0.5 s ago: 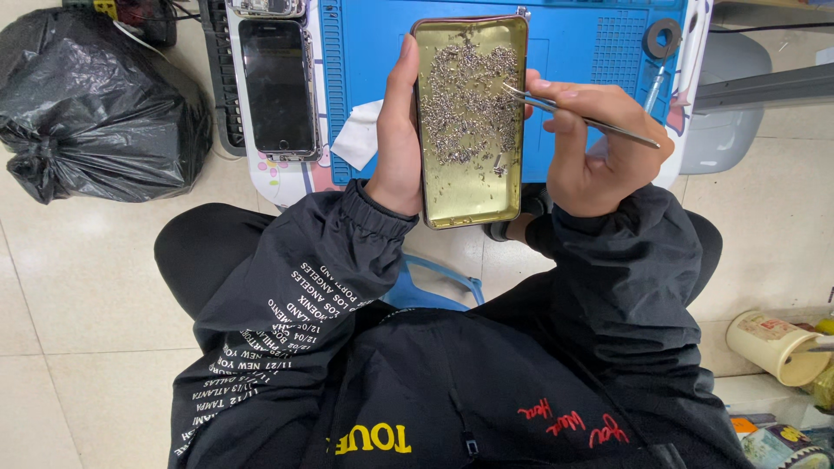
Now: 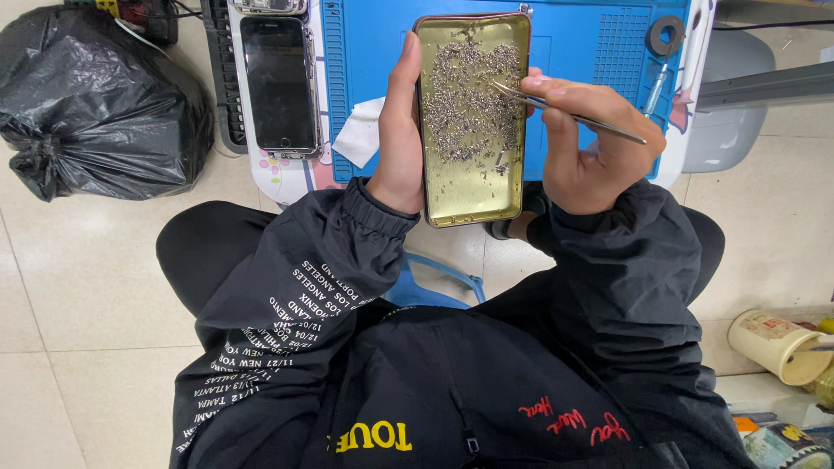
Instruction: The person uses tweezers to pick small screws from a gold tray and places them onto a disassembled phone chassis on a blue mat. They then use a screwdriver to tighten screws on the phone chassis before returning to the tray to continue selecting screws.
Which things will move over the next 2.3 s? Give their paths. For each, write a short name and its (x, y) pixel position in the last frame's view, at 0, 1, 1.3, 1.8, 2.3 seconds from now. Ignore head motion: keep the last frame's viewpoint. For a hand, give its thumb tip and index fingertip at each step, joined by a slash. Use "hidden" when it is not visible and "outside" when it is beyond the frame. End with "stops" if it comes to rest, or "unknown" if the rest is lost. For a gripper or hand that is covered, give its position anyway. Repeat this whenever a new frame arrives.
gold tray of small screws: (473, 119) (473, 120) (471, 123) (449, 111) (288, 91)
metal tweezers: (569, 115) (571, 108) (615, 71) (611, 61) (660, 50)
left hand: (415, 48)/(486, 36) (418, 44)/(497, 39) (419, 43)/(513, 39) (400, 45)/(481, 41) (231, 50)/(228, 19)
right hand: (553, 117)/(557, 95) (555, 113)/(561, 90) (610, 70)/(597, 56) (622, 51)/(594, 47) (668, 49)/(647, 30)

